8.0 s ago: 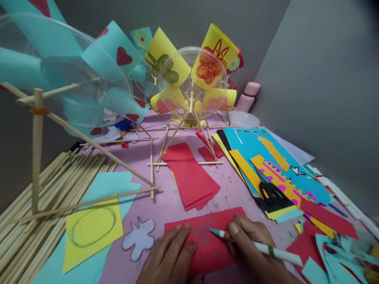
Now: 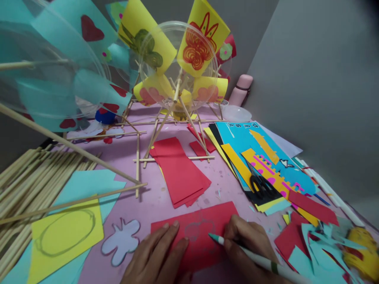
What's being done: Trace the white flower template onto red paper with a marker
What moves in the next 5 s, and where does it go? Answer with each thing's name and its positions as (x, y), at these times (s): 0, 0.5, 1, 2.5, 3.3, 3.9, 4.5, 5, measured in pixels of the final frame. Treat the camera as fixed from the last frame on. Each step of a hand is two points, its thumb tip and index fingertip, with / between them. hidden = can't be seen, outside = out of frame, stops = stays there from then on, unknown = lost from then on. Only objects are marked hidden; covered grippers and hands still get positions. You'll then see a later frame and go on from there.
white marker with green tip: (256, 258) (257, 232) (245, 259) (252, 254) (255, 261) (256, 255) (244, 261) (243, 260)
right hand: (224, 239)/(236, 255) (222, 214)/(226, 220) (220, 242)/(221, 253) (224, 232)/(231, 245) (227, 238)/(233, 255) (225, 234)/(233, 248) (218, 242)/(223, 254) (218, 239)/(220, 251)

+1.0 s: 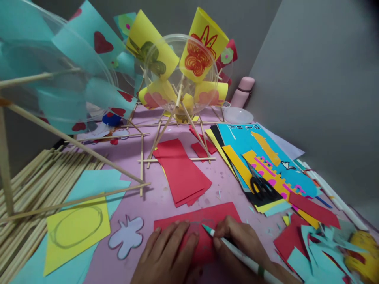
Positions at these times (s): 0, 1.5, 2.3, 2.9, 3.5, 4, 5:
white marker with green tip: (243, 257) (250, 252) (254, 259) (254, 253) (243, 259) stops
left hand: (194, 262)/(193, 236) (196, 271)/(195, 239) (195, 270)/(195, 238) (197, 270)/(196, 238) (196, 269)/(196, 238) (196, 269)/(195, 238) (200, 268)/(196, 237)
right hand: (220, 240)/(221, 250) (223, 231)/(231, 244) (227, 237)/(233, 253) (225, 232)/(232, 246) (218, 240)/(222, 251) stops

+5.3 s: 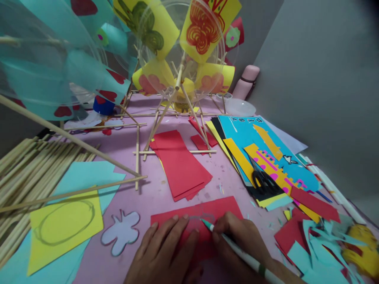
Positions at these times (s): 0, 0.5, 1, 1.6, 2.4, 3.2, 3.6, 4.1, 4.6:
white marker with green tip: (243, 253) (252, 253) (253, 255) (251, 255) (245, 254) (251, 259) (253, 256) (241, 257) (249, 258)
right hand: (219, 231)/(220, 243) (223, 229)/(228, 242) (225, 231)/(231, 244) (224, 234)/(229, 249) (221, 229)/(223, 243) (226, 234)/(229, 249) (224, 234)/(227, 248) (220, 232)/(219, 245) (224, 237)/(227, 253)

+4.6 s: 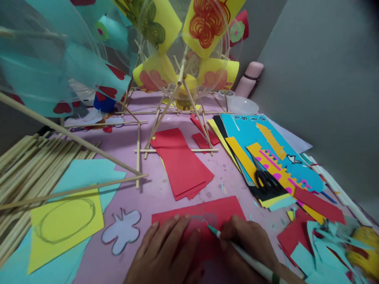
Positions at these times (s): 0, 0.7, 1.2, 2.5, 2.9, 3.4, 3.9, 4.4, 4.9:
white marker with green tip: (252, 260) (244, 259) (246, 261) (246, 259) (251, 259) (255, 258) (247, 266) (240, 267) (240, 270)
left hand: (202, 264)/(198, 233) (200, 265)/(196, 231) (199, 264)/(195, 232) (203, 265)/(198, 232) (201, 264)/(197, 232) (188, 256)/(188, 229) (187, 259)/(188, 231) (188, 257)/(190, 230) (186, 256)/(191, 229)
right hand: (226, 237)/(229, 253) (220, 235)/(220, 249) (222, 244)/(225, 257) (222, 237)/(223, 250) (226, 237)/(227, 251) (226, 240)/(234, 253) (221, 243)/(223, 258) (217, 246)/(218, 263) (217, 248)/(220, 263)

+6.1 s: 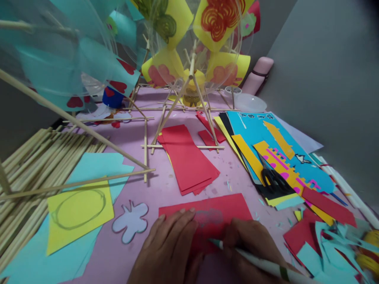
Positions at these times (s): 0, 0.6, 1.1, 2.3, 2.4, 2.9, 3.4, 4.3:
white marker with green tip: (261, 263) (263, 263) (270, 255) (269, 256) (270, 257) (273, 258) (273, 262) (267, 263)
right hand: (229, 245)/(234, 261) (232, 242)/(239, 257) (239, 233)/(247, 248) (236, 237)/(246, 250) (239, 238)/(247, 250) (245, 239)/(248, 253) (246, 241)/(246, 254) (241, 242)/(240, 255)

